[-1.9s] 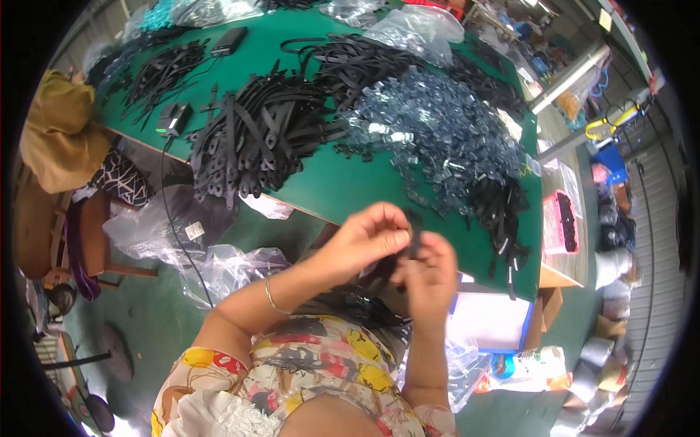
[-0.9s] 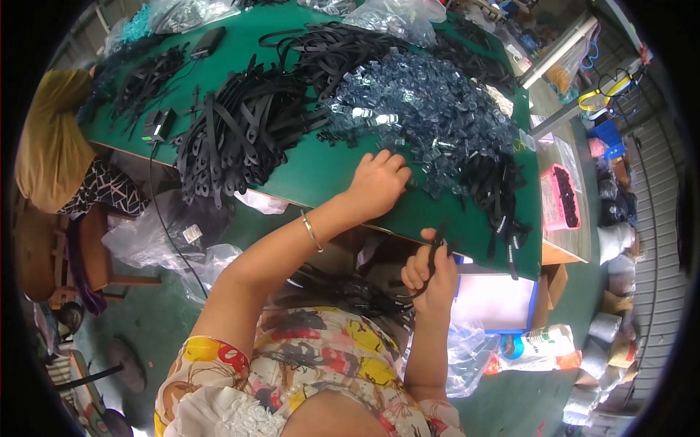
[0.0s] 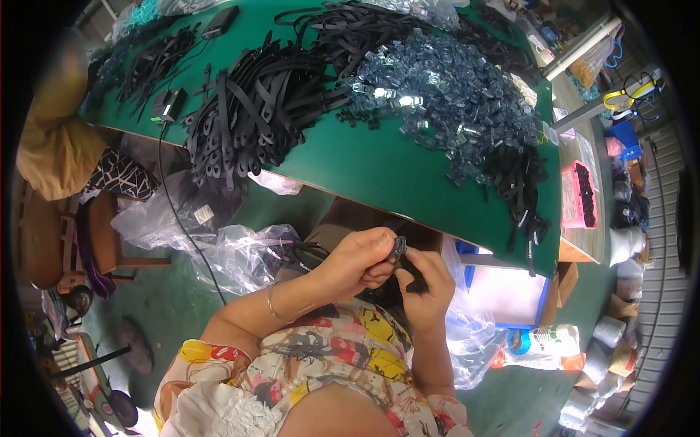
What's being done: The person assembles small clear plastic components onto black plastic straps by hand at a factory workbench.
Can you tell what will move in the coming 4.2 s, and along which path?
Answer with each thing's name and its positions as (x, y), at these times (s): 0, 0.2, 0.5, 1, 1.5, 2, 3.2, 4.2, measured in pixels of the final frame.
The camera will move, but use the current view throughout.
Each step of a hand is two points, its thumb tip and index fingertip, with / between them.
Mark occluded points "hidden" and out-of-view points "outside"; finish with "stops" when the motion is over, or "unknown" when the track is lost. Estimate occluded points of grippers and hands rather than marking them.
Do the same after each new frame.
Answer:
black plastic strap: (413, 273) (418, 273) (418, 273) (419, 277) (409, 273) (411, 279) (404, 275) (419, 294)
clear plastic buckle: (399, 246) (401, 253) (399, 253) (401, 261) (393, 266) (384, 274) (388, 270) hidden
left hand: (387, 235)/(394, 255) (387, 242)/(398, 259) (385, 242)/(395, 260) (391, 264)/(388, 257) (386, 260)/(391, 263) (377, 267)/(372, 270) (383, 264)/(380, 280) (389, 291)/(383, 301)
right hand: (398, 269)/(408, 249) (400, 267)/(409, 248) (399, 267)/(409, 250) (409, 266)/(415, 265) (386, 276)/(399, 261) (386, 281)/(391, 265) (394, 274)/(392, 258) (402, 290)/(400, 303)

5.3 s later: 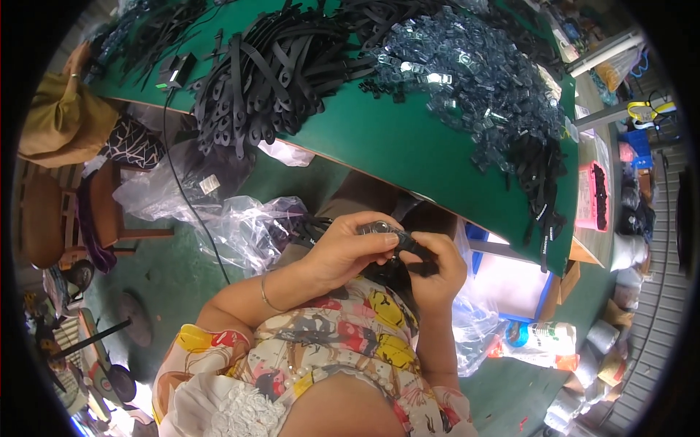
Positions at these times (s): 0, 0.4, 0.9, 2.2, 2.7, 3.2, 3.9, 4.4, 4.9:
black plastic strap: (422, 256) (419, 253) (421, 247) (411, 241) (412, 253) (409, 257) (410, 253) (412, 254) (401, 256)
clear plastic buckle: (374, 228) (375, 220) (415, 224) (406, 238) (406, 250) (408, 250) (411, 250) (411, 253) hidden
left hand: (392, 236)/(399, 231) (385, 221)/(397, 215) (411, 244)/(409, 234) (401, 244)/(397, 241) (400, 251)/(398, 252) (399, 253)/(389, 249) (401, 244)/(404, 237) (399, 251)/(401, 243) (412, 268)/(410, 249)
right hand: (400, 252)/(418, 234) (402, 248)/(415, 232) (405, 245)/(413, 228) (415, 250)/(416, 243) (393, 261)/(409, 242) (389, 262)/(404, 243) (408, 262)/(415, 239) (404, 267)/(411, 242) (416, 255)/(421, 258)

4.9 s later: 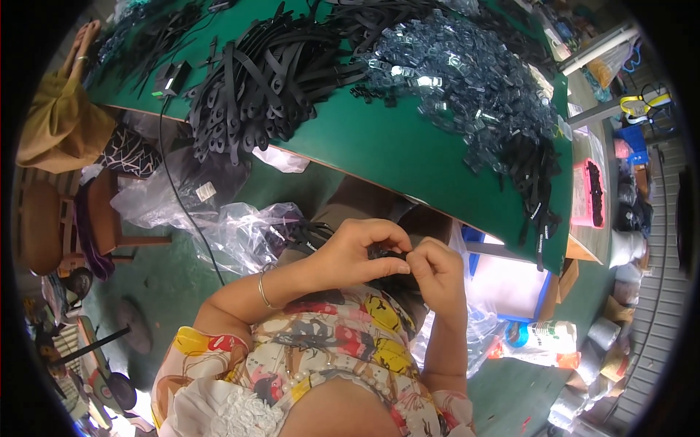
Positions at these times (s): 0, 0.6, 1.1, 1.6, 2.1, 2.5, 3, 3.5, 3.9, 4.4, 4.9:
black plastic strap: (396, 258) (407, 279) (409, 284) (416, 264) (385, 268) hidden hidden hidden hidden hidden hidden
black plastic strap: hidden hidden hidden hidden (545, 239) (542, 217) (539, 228) (545, 242) (528, 239) (531, 245) (452, 226)
left hand: (407, 269)/(405, 251) (396, 263)/(390, 279) (404, 257)/(389, 287) (394, 259)/(396, 270) (339, 265)/(349, 245) (317, 254)/(324, 233) (296, 122)/(292, 113) (250, 52)/(241, 45) (237, 60)/(228, 56) (237, 43)/(231, 35) (426, 234)/(433, 221)
right hand: (410, 257)/(415, 260) (425, 276)/(415, 297) (400, 268)/(413, 254) (401, 270)/(413, 250) (424, 293)/(430, 278) (532, 218)/(537, 214) (547, 213)/(550, 210) (558, 217)/(562, 210) (537, 214)/(545, 206) (557, 227)/(558, 210) (471, 202)/(456, 194)

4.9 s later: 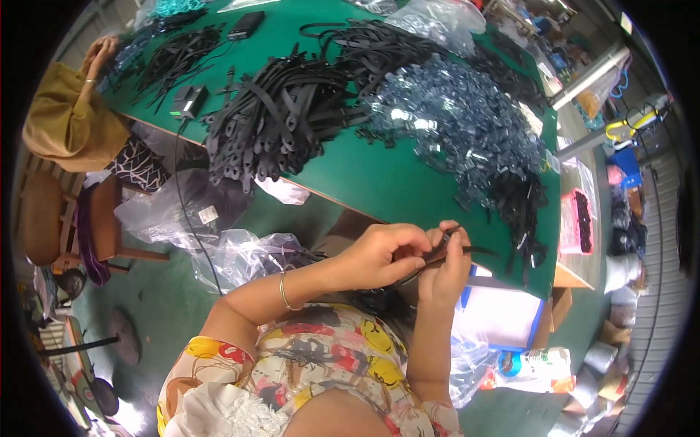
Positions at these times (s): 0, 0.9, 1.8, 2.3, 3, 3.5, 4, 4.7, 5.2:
black plastic strap: (440, 253) (460, 262) (444, 275) (444, 282) (425, 292) (422, 286) (418, 277) (407, 275) (414, 266)
clear plastic buckle: hidden (436, 206) (413, 277) (409, 284) (399, 288) (398, 285) (396, 286) (391, 287) (398, 279)
left hand: (418, 263)/(424, 251) (425, 203)/(425, 199) (405, 267)/(408, 277) (396, 279)/(394, 272) (393, 279)/(391, 284) (391, 279)/(388, 285) (387, 276)/(388, 285) (384, 282)/(389, 289) (391, 272)/(396, 275)
right hand: (458, 235)/(445, 228) (459, 258)/(450, 249) (421, 279)/(411, 277) (419, 288)/(419, 290) (391, 296)/(397, 287) (392, 293)/(401, 279) (390, 295)/(397, 277) (382, 296)/(398, 283) (392, 284)/(401, 272)

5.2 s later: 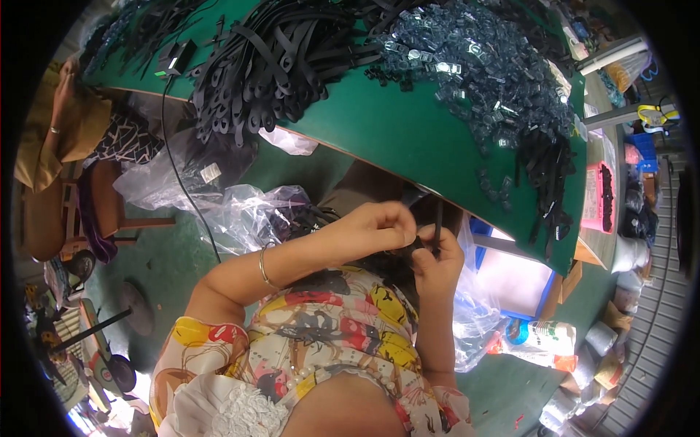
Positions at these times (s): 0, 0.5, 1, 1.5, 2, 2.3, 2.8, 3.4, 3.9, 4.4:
black plastic strap: (436, 234) (429, 233) (425, 236) (428, 240) (427, 243) (437, 246) (439, 279) (436, 258) (431, 230) (403, 241)
clear plastic buckle: (415, 245) (410, 247) (407, 251) (408, 253) (413, 245) (410, 247) (405, 250) (400, 254) hidden hidden
clear plastic buckle: hidden hidden hidden hidden hidden hidden hidden hidden (393, 197) (400, 224)
left hand: (407, 237)/(413, 240) (396, 247)/(397, 252) (393, 253)/(389, 253) (397, 250)/(396, 251) (400, 246)/(401, 242) (404, 255)/(401, 244) (400, 281)/(390, 294) (403, 239)/(400, 260) (385, 198)/(396, 209) (390, 210)/(391, 243)
right hand: (407, 250)/(417, 236) (414, 257)/(413, 238) (404, 260)/(408, 242) (407, 262)/(408, 244) (425, 249)/(422, 236) (418, 245)/(413, 257) (431, 279)/(424, 302) (400, 262)/(411, 240) (419, 244)/(413, 233) (406, 248)/(410, 228)

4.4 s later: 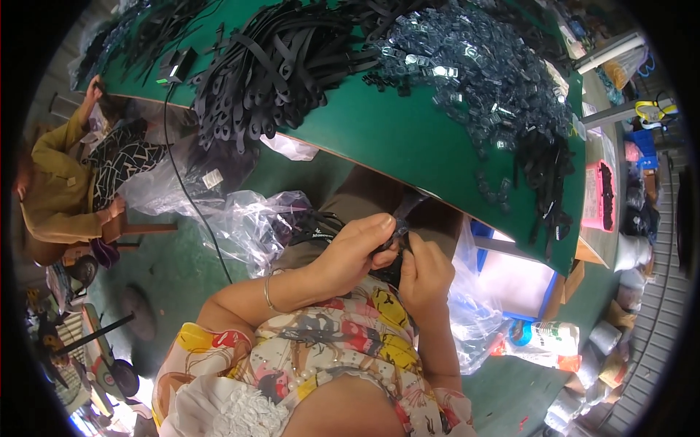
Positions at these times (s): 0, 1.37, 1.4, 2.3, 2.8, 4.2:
black plastic strap: (402, 245) (403, 249) (403, 252) (408, 263) (399, 276) (423, 261)
clear plastic buckle: (399, 228) (399, 247) (400, 250) hidden hidden (410, 259)
left hand: (389, 215)/(390, 246) (395, 245)/(393, 249) (394, 243)/(391, 248) (394, 258)/(387, 253) (401, 277)/(391, 269) (398, 255)/(399, 269)
right hand: (406, 251)/(409, 231) (392, 265)/(407, 242) (393, 265)/(409, 243) (386, 265)/(402, 247) (403, 264)/(404, 274) (400, 270)/(415, 250)

